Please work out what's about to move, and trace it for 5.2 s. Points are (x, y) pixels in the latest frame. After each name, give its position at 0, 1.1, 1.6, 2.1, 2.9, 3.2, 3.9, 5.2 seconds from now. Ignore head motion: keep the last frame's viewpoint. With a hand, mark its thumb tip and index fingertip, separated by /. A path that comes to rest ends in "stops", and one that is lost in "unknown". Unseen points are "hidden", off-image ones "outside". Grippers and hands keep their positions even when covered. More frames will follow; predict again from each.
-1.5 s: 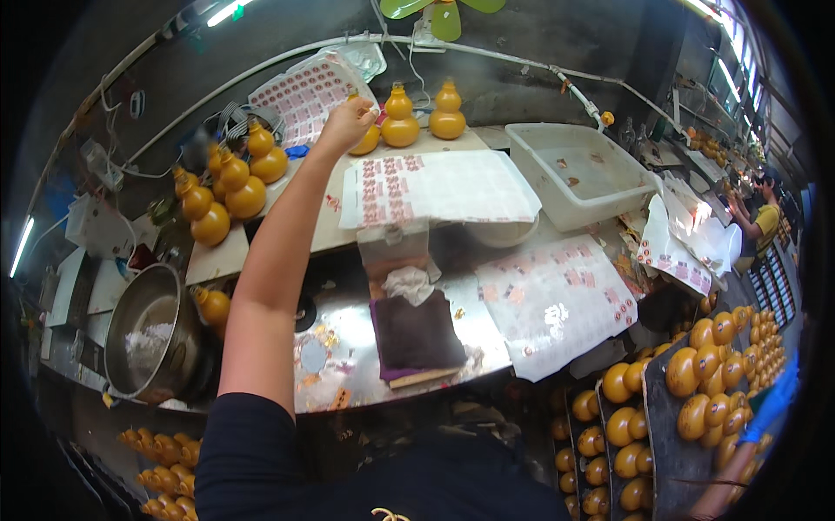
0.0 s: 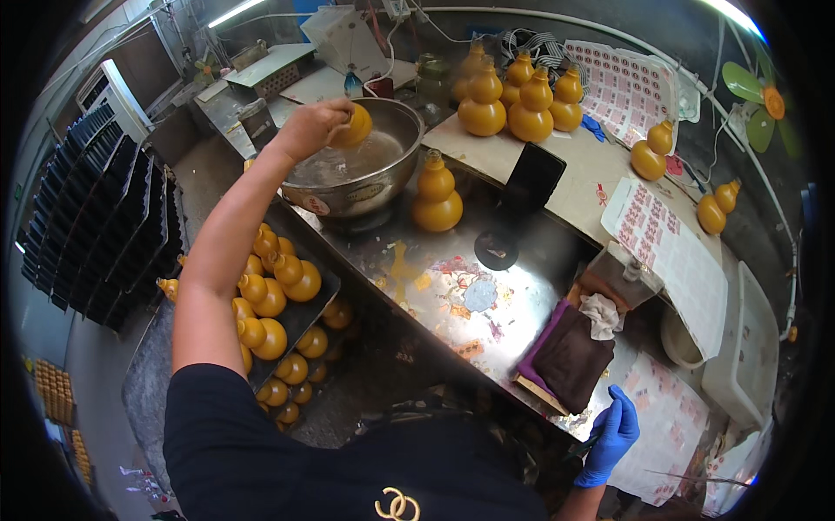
yellow gourd-shaped bottle: (350, 125) (314, 120) (620, 329) (638, 333) (632, 338) (631, 343) (625, 336) (624, 331)
green plastic scraper: (583, 447) (568, 449) (560, 410) (648, 361) (604, 457) (582, 511) (579, 508) (592, 510)
clear barcode decal: hidden hidden hidden hidden hidden (621, 462) hidden (639, 484)
left hand: (342, 127)/(344, 121) (295, 81)/(289, 82) (621, 246)/(619, 239) (574, 366)/(613, 320) (573, 354)/(593, 300) (577, 354)/(598, 300) (574, 355)/(596, 302) (577, 358)/(596, 294)
right hand: (616, 402)/(612, 390) (595, 405)/(596, 390) (558, 359)/(618, 319) (672, 308)/(673, 291) (635, 427)/(640, 403) (618, 480)/(627, 466) (608, 498)/(604, 496) (633, 488)/(631, 489)

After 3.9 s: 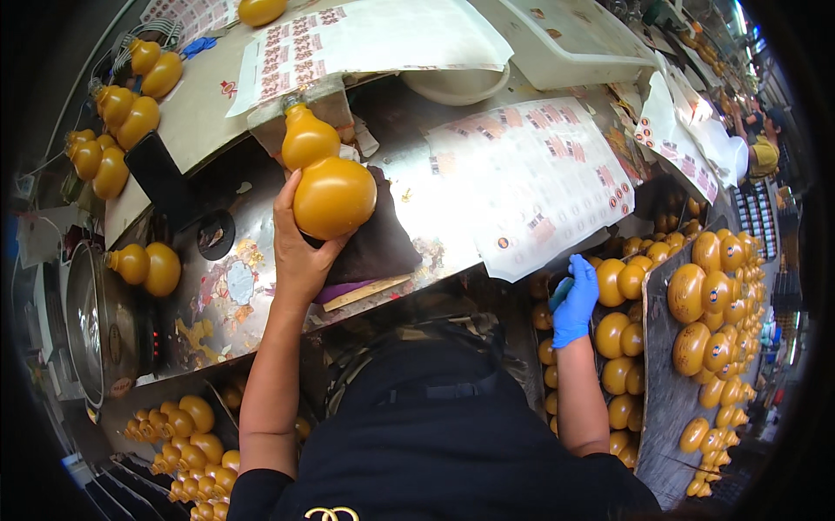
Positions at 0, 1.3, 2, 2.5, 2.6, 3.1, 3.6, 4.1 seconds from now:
green plastic scraper: (561, 292) (571, 288) (466, 226) (422, 214) (426, 216) (424, 250) stops
clear barcode decal: hidden (585, 226) (363, 193) (339, 192) stops
left hand: (351, 225)/(300, 171) (354, 224)/(290, 166) (356, 225)/(292, 164) (326, 206)/(299, 164) (322, 203)/(298, 164) (329, 209)/(305, 171) (326, 209)/(303, 171) (331, 215)/(304, 171)
right hand: (575, 258)/(570, 259) (583, 235)/(583, 236) (379, 194)/(384, 187) (344, 184)/(345, 153) (345, 168)/(356, 142) (346, 198)/(358, 169) (349, 203)/(356, 169) (350, 211)/(356, 172)

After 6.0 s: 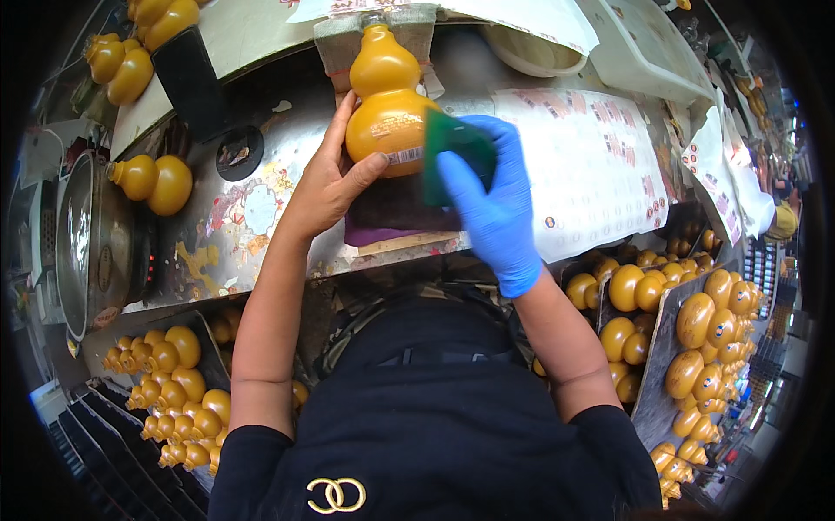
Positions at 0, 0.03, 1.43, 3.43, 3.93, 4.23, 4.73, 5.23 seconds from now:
green plastic scraper: (454, 154) (439, 156) (494, 161) (467, 171) (467, 169) (465, 168) (470, 113) (466, 140)
left hand: (388, 151)/(359, 94) (388, 150)/(358, 93) (390, 100)/(373, 87) (371, 128)/(369, 90) (380, 115)/(377, 87) (374, 105)/(376, 87) (376, 120)/(348, 88) (365, 121)/(353, 88)
right hand: (442, 163)/(455, 129) (431, 168)/(445, 133) (470, 98)/(457, 123) (407, 115)/(416, 118) (413, 108)/(416, 120) (416, 103)/(416, 118) (476, 108)/(462, 103) (459, 148)/(478, 126)

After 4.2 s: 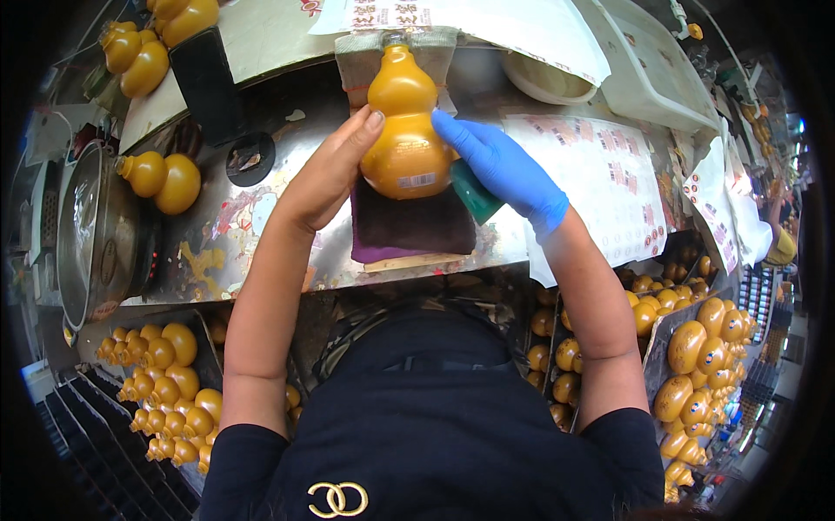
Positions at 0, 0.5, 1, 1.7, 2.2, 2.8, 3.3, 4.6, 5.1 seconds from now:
yellow gourd-shaped bottle: (406, 132) (410, 131) (407, 130) (405, 126) (408, 125) (406, 126) (410, 128) (415, 144) (409, 149)
green plastic scraper: (475, 193) (484, 140) (478, 166) (429, 142) (447, 130) (422, 165) (423, 201) (502, 40) (545, 65)
red and gold lettering decal: hidden hidden hidden hidden hidden hidden hidden outside (514, 5)
left hand: (391, 126)/(392, 105) (393, 141)/(365, 104) (382, 141)/(370, 104) (362, 142)/(376, 107) (396, 132)/(377, 104) (372, 124)/(376, 97) (372, 122)/(377, 95) (417, 209)/(380, 128) (409, 213)/(400, 147)
right hand: (433, 128)/(430, 139) (491, 137)/(477, 129) (470, 174)/(490, 153) (433, 150)/(423, 110) (449, 126)/(465, 98) (453, 186)/(453, 169) (443, 231)/(427, 228) outside (529, 20)/(525, 24)

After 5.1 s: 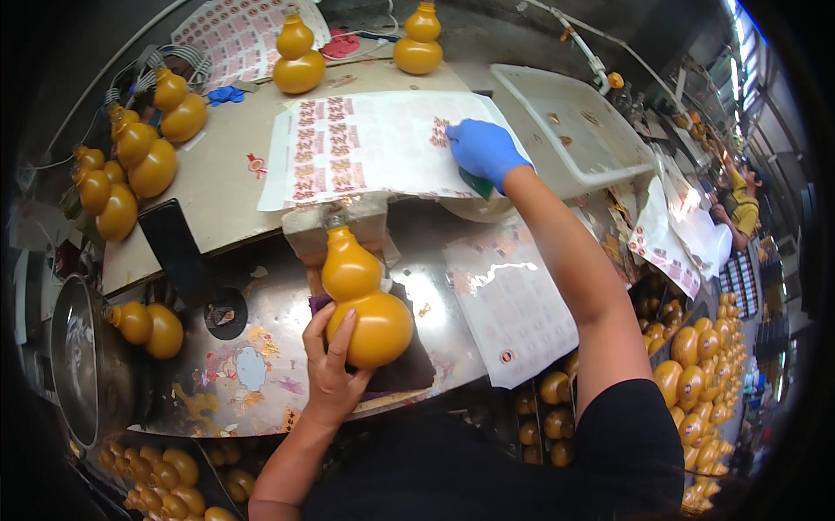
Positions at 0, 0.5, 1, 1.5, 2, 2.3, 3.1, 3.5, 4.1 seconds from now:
yellow gourd-shaped bottle: (363, 306) (360, 295) (359, 294) (358, 297) (358, 290) stops
green plastic scraper: (476, 182) (499, 239) (478, 373) (447, 422) (439, 352) (439, 350) (435, 355) stops
red and gold lettering decal: (440, 132) (468, 179) (420, 266) (367, 323) (364, 312) stops
left hand: (373, 357)/(353, 312) (372, 346)/(341, 296) (374, 345)/(328, 285) (356, 325)/(327, 269) (351, 328)/(329, 281) (343, 321)/(327, 280) (343, 323)/(324, 281) stops
right hand: (456, 141)/(453, 144) (481, 199)/(474, 177) (430, 313)/(421, 266) (392, 358)/(407, 302) (384, 315)/(382, 285) stops

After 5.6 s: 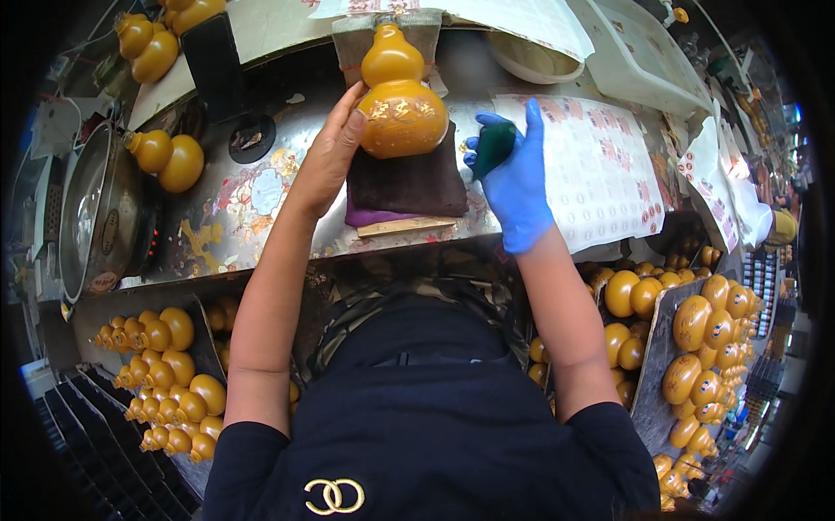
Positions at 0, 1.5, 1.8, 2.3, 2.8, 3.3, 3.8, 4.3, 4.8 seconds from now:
green plastic scraper: (492, 147) (497, 189) (466, 176) (467, 171) (477, 172) (471, 166) (465, 189) (456, 132) (435, 138)
left hand: (363, 109)/(366, 88) (381, 104)/(373, 88) (376, 106)/(381, 97) (352, 105)/(370, 99) (372, 98)/(370, 90) (366, 95)/(377, 90) (366, 113)/(368, 94) (364, 106)/(364, 91) (355, 101)/(374, 95)
right hand: (517, 104)/(479, 111) (483, 116)/(467, 140) (427, 106)/(424, 113) (442, 96)/(422, 113) (428, 95)/(423, 117) (428, 91)/(417, 118) (433, 109)/(425, 105) (468, 118)/(466, 107) (436, 149)/(443, 127)

